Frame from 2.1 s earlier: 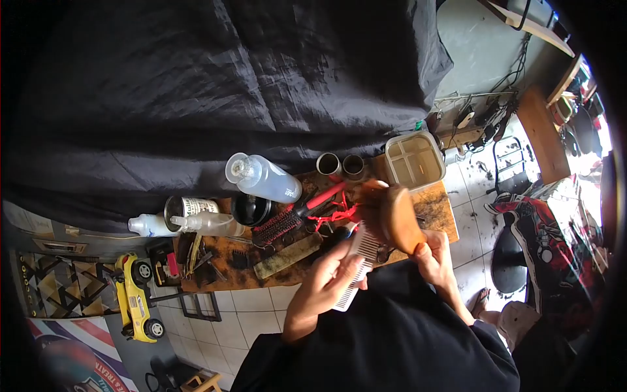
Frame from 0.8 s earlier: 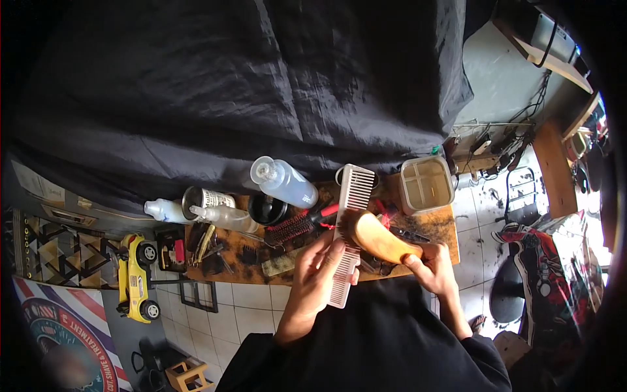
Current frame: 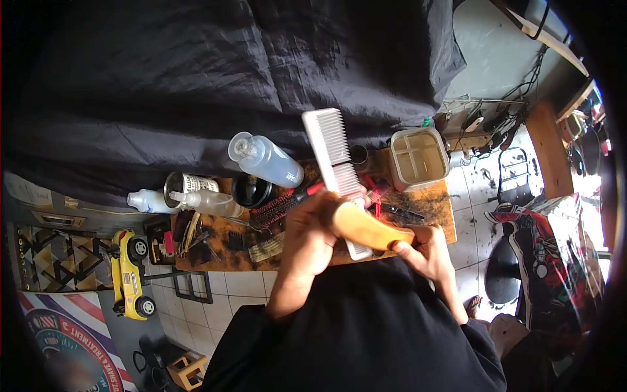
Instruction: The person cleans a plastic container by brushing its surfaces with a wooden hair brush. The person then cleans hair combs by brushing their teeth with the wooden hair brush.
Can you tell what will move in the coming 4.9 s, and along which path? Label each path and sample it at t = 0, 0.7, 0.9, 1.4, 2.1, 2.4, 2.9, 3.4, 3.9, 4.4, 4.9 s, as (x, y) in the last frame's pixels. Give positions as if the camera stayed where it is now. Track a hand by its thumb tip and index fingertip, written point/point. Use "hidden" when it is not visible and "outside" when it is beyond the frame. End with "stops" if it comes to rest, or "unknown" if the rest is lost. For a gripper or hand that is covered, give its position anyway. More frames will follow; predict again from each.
wooden hair brush: (370, 229) (422, 177) (390, 220) (474, 154) (465, 164) (465, 163) (455, 169) (443, 199) (429, 241) (386, 218) (315, 231)
white comb: (339, 180) (369, 226) (363, 200) (376, 213) (396, 173) (414, 156) (410, 168) stops
striped comb with black brush end: (350, 220) (350, 220) (350, 220) (350, 220) (350, 220) (350, 220) (350, 220) (350, 220) (357, 213) (332, 214) (281, 258)
left hand: (331, 199)/(345, 185) (360, 219)/(375, 217) (358, 210)/(366, 198) (374, 215)/(372, 184) (389, 124)/(415, 161) (379, 116)/(411, 139) (367, 193)/(371, 195) (344, 239)/(333, 222) (348, 231)/(337, 212) (338, 241)/(322, 229) (299, 265)/(283, 252)
right hand: (392, 248)/(400, 239) (433, 207)/(449, 211) (418, 233)/(432, 228) (459, 198)/(456, 193) (450, 206)/(447, 197) (451, 205)/(448, 200) (437, 216)/(437, 207) (430, 242)/(434, 237) (426, 269)/(434, 260) (396, 260)/(404, 233) (352, 263)/(353, 230)

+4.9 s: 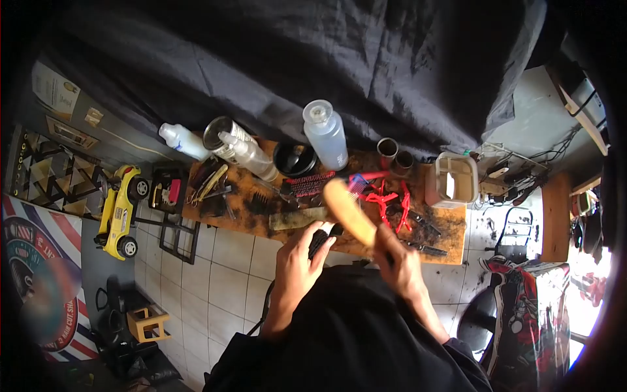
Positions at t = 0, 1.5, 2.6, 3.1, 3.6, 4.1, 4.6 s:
wooden hair brush: (352, 214) (324, 217) (325, 209) (356, 187) (361, 182) (372, 181) (384, 194)
striped comb with black brush end: (334, 221) (263, 247) (273, 230) (340, 199) (353, 189) (337, 188) (326, 207)
left hand: (330, 240)/(319, 223) (246, 270)/(261, 264) (268, 255)/(269, 245) (332, 226)/(330, 215) (341, 211)/(345, 201) (326, 200)/(329, 185) (313, 220)/(324, 199)
right hand: (375, 252)/(386, 222) (323, 265)/(339, 241) (324, 256)/(347, 231) (371, 232)/(389, 204) (376, 222)/(394, 189) (366, 225)/(389, 203) (368, 237)/(395, 217)

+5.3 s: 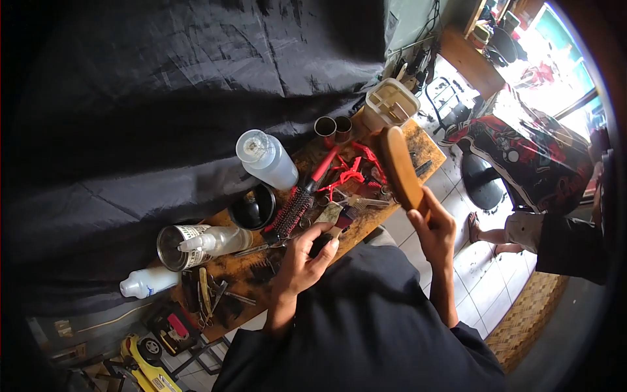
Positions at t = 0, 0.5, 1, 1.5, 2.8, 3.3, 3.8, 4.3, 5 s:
wooden hair brush: (401, 171) (329, 259) (334, 261) (340, 238) (367, 204) (377, 198) (338, 223) (353, 200) (366, 214)
striped comb with black brush end: (339, 224) (347, 204) (335, 202) (335, 195) (329, 220) (284, 221) (289, 218) (304, 224) (306, 228)
left hand: (336, 239)/(334, 227) (320, 231)/(335, 229) (335, 236)/(325, 205) (317, 220)/(336, 222) (335, 236)/(340, 220) (301, 225)/(294, 210) (306, 227)/(293, 203) (313, 220)/(302, 212) (326, 226)/(317, 217)
right hand: (405, 217)/(417, 190) (371, 272)/(363, 241) (377, 262)/(372, 229) (379, 258)/(377, 224) (383, 251)/(385, 213) (399, 237)/(401, 209) (371, 252)/(371, 219) (379, 240)/(384, 207) (392, 253)/(397, 218)

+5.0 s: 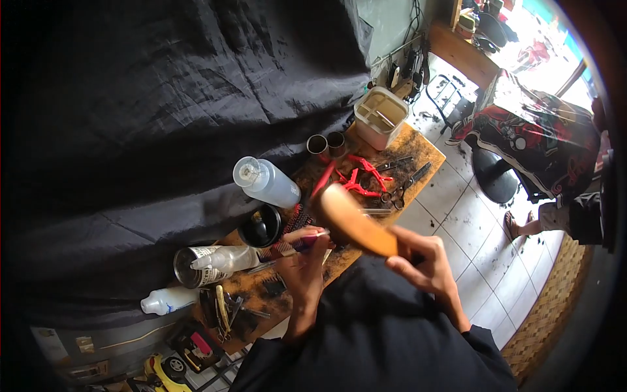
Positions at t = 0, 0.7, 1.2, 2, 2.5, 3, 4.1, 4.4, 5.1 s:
wooden hair brush: (359, 223) (386, 208) (334, 244) (340, 250) (380, 218) (417, 179) (351, 241) (396, 195) (397, 180)
striped comb with black brush end: (304, 242) (298, 244) (299, 277) (298, 283) (324, 256) (379, 193) (314, 251) (329, 243) (339, 230)
left hand: (322, 238)/(313, 231) (298, 249)/(295, 240) (284, 277)/(292, 257) (283, 290)/(283, 267) (310, 265)/(310, 243) (361, 195)/(361, 179) (287, 254)/(301, 248) (285, 253)/(309, 247) (358, 235)/(348, 217)
right hand: (387, 259)/(390, 225) (400, 248)/(408, 222) (364, 279)/(366, 250) (367, 290)/(369, 263) (398, 263)/(407, 232) (440, 213)/(444, 182) (369, 272)/(375, 241) (402, 240)/(409, 218) (392, 229)/(397, 205)

